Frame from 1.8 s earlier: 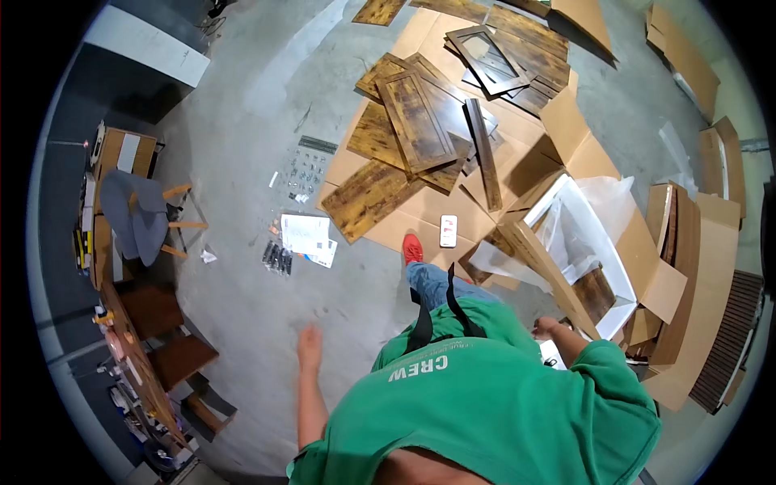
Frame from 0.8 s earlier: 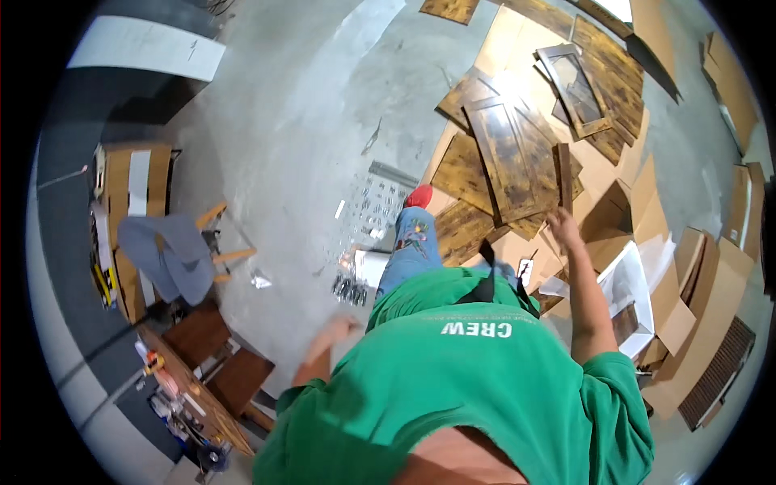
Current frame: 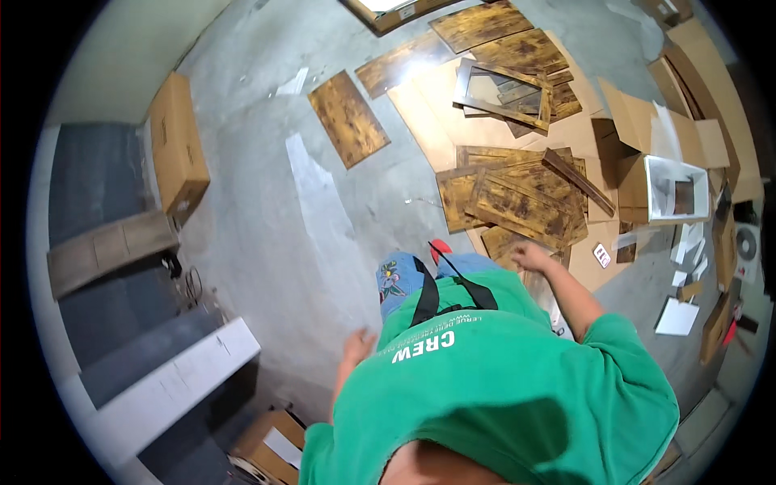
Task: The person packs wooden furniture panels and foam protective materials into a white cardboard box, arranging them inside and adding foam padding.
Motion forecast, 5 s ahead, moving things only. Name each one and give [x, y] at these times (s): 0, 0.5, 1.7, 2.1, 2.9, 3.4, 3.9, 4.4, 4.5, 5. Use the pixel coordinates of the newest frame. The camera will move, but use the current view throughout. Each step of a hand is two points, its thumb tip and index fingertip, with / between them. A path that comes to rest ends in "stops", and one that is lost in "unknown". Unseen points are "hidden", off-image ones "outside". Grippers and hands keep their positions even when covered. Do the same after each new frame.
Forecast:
wood-framed glass door panel: [503, 95] [503, 95] [485, 103] [495, 121] [527, 120] [521, 123] stops
long narrow wooden slat: hidden hidden hidden hidden hidden hidden [503, 87] [509, 64] [494, 69] [466, 89]
left hand: [374, 336]/[363, 329] [269, 196]/[262, 197] [480, 65]/[470, 66] [472, 92]/[468, 90] [482, 119]/[483, 116] [478, 124]/[478, 118] [473, 117]/[472, 118] [504, 53]/[500, 67] [508, 55]/[503, 65] [522, 74]/[512, 80]
right hand: [511, 256]/[512, 256] [470, 211]/[474, 213] [482, 118]/[477, 126] [495, 135]/[491, 149] [504, 100]/[514, 106] [502, 93]/[506, 100] [501, 63]/[503, 67] [477, 83]/[475, 79] [461, 95]/[464, 95] [401, 106]/[419, 125]

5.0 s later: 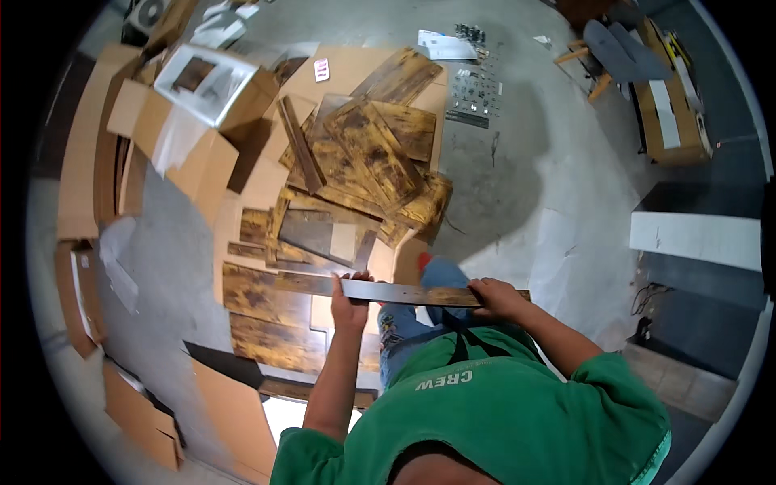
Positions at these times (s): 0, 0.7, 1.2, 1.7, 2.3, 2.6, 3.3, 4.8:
long narrow wooden slat: [406, 293] [586, 189] [605, 137] [615, 101] hidden hidden outside [195, 45]
left hand: [331, 275]/[348, 275] [444, 271]/[425, 275] [519, 81]/[504, 81] [547, 88]/[537, 93] outside outside outside outside
right hand: [475, 313]/[471, 287] [602, 220]/[607, 223] [606, 247]/[610, 260] [630, 116]/[633, 125] [598, 34]/[601, 37] outside outside [191, 21]/[186, 28]

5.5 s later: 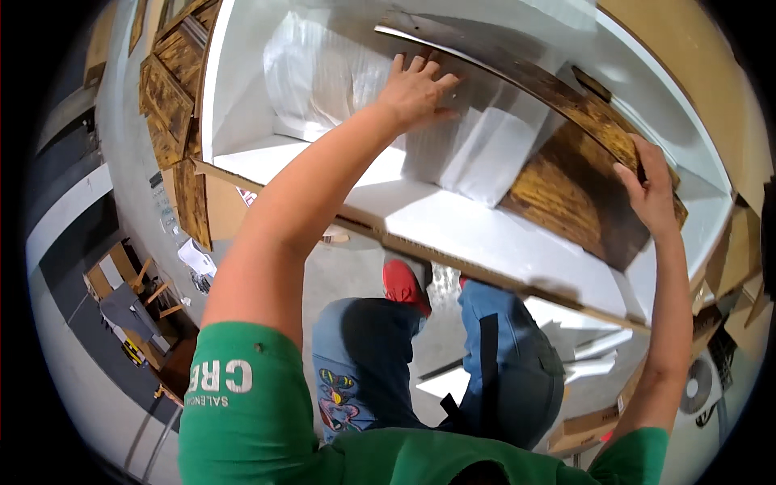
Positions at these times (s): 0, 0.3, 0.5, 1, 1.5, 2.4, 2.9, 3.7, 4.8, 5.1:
long narrow wooden slat: [552, 91] [566, 69] [565, 77] [520, 138] [508, 145] [510, 133] [534, 77] [520, 68] [534, 58] [516, 45]
translucent white foam sheet: [412, 115] [424, 102] [423, 106] [445, 113] [449, 97] [437, 120] [431, 107] [419, 107] [437, 116] [433, 111]
left hand: [451, 111]/[456, 76] [446, 115]/[457, 62] [444, 110]/[455, 56] [451, 184]/[493, 165] [425, 181]/[470, 162] [427, 175]/[475, 159] [429, 176]/[470, 160] [432, 172]/[470, 159] [420, 54]/[407, 27] [380, 30]/[374, 15]
right hand: [622, 165]/[634, 136] [618, 120]/[629, 97] [620, 130]/[633, 109] [585, 221]/[597, 190] [565, 236]/[579, 187] [576, 212]/[587, 186] [586, 123]/[586, 87] [579, 119]/[583, 85] [607, 123]/[611, 89] [576, 97]/[582, 62]

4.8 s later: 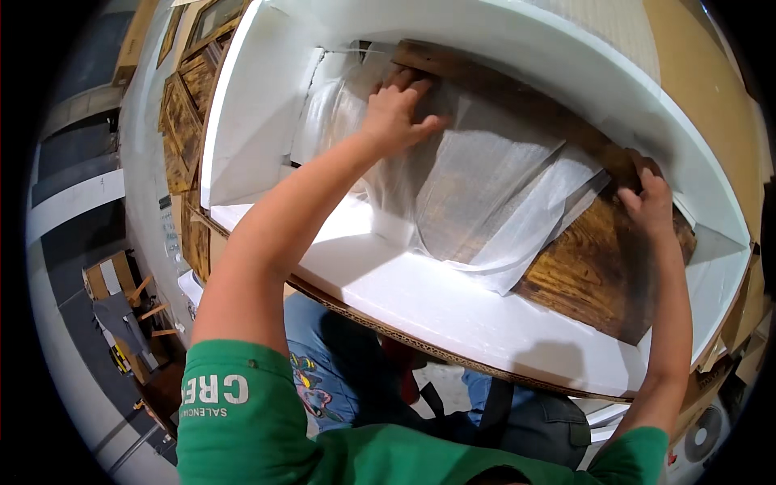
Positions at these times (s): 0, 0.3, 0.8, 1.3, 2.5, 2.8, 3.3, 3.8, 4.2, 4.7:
long narrow wooden slat: [552, 118] [534, 104] [580, 130] [596, 140] [590, 132] [582, 127] [586, 121] [560, 101] [572, 109] [594, 125]
translucent white foam sheet: [449, 182] [445, 176] [472, 183] [472, 183] [472, 183] [472, 183] [466, 176] [445, 176] [467, 178] [483, 187]
left hand: [434, 112]/[422, 82] [394, 83]/[388, 67] [440, 77]/[437, 57] [479, 88]/[466, 69] [473, 83]/[460, 60] [475, 81]/[462, 62] [437, 65]/[434, 57] [338, 140]/[340, 133] [434, 154]/[436, 146] [465, 75]/[465, 74]
right hand: [625, 187]/[630, 148] [595, 160]/[601, 121] [638, 192]/[649, 168] [675, 220]/[682, 210] [675, 238]/[681, 212] [673, 248]/[682, 215] [677, 231]/[680, 206] [651, 184]/[651, 157] [652, 189]/[648, 158] [650, 185]/[648, 152]

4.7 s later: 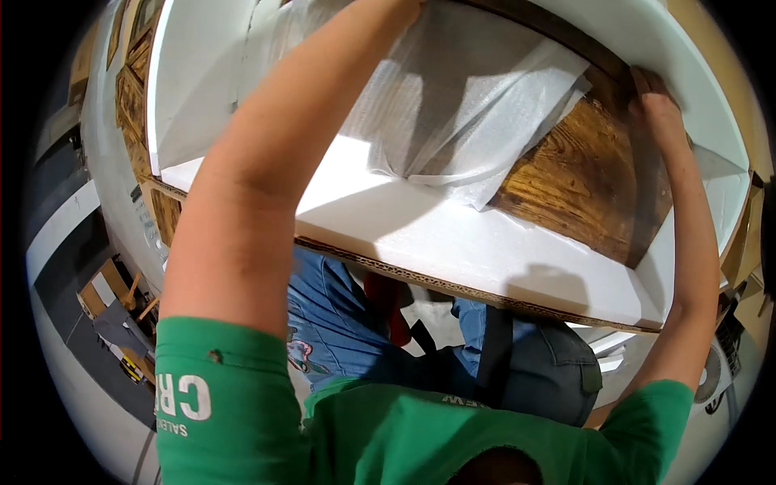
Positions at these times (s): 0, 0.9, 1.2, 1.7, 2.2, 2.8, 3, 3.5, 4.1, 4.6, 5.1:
long narrow wooden slat: [572, 36] [585, 38] [598, 44] [533, 161] [527, 194] [517, 184] [539, 99] [548, 55] [563, 42] [545, 35] [540, 144]
translucent white foam sheet: [455, 103] [454, 106] [445, 98] [423, 77] [423, 69] [423, 70] [430, 86] [424, 90] [420, 84] [406, 75] [420, 76]
left hand: outside outside [444, 4]/[439, 11] [396, 169]/[427, 145] [404, 178]/[423, 154] [405, 168]/[435, 143] [401, 168]/[433, 132] [404, 165]/[436, 136] [410, 164]/[442, 138] [415, 161]/[443, 125] [413, 164]/[441, 125]
right hand: [640, 101]/[635, 66] [637, 93]/[635, 62] [647, 101]/[647, 71] [598, 215]/[606, 179] [584, 244]/[591, 200] [584, 230]/[590, 194] [621, 150]/[622, 117] [602, 100]/[605, 61] [606, 86]/[606, 51] [593, 83]/[595, 51] [596, 209]/[619, 178]

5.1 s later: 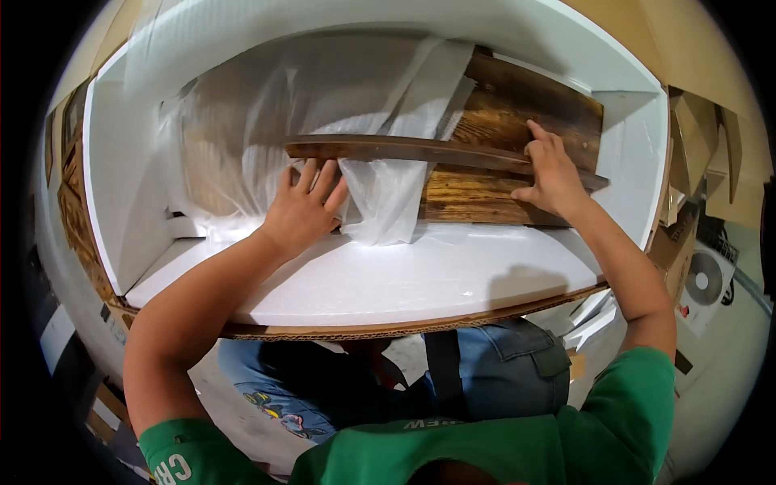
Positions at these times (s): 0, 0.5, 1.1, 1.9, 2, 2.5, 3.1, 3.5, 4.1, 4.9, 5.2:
long narrow wooden slat: [449, 153] [435, 150] [433, 175] [419, 221] [427, 221] [450, 221] [414, 220] stops
translucent white foam sheet: [315, 136] [311, 134] [320, 161] [319, 154] [327, 152] [326, 135] [294, 143] [295, 132] [321, 122] stops
left hand: [331, 222]/[342, 178] [330, 217]/[340, 173] [269, 166]/[269, 152] [300, 232]/[301, 212] [298, 234]/[297, 219] [298, 227]/[287, 216] [303, 229]/[298, 209] [107, 261]/[96, 256] [115, 239]/[93, 233] stops
right hand: [519, 193]/[529, 155] [529, 212]/[505, 162] [552, 225]/[538, 194] [536, 235]/[525, 206] [534, 237]/[532, 207] [569, 229]/[577, 226] [384, 127]/[373, 105] [286, 155]/[267, 120] [313, 74]/[310, 35] [315, 76]/[328, 27] [318, 92]/[316, 48]

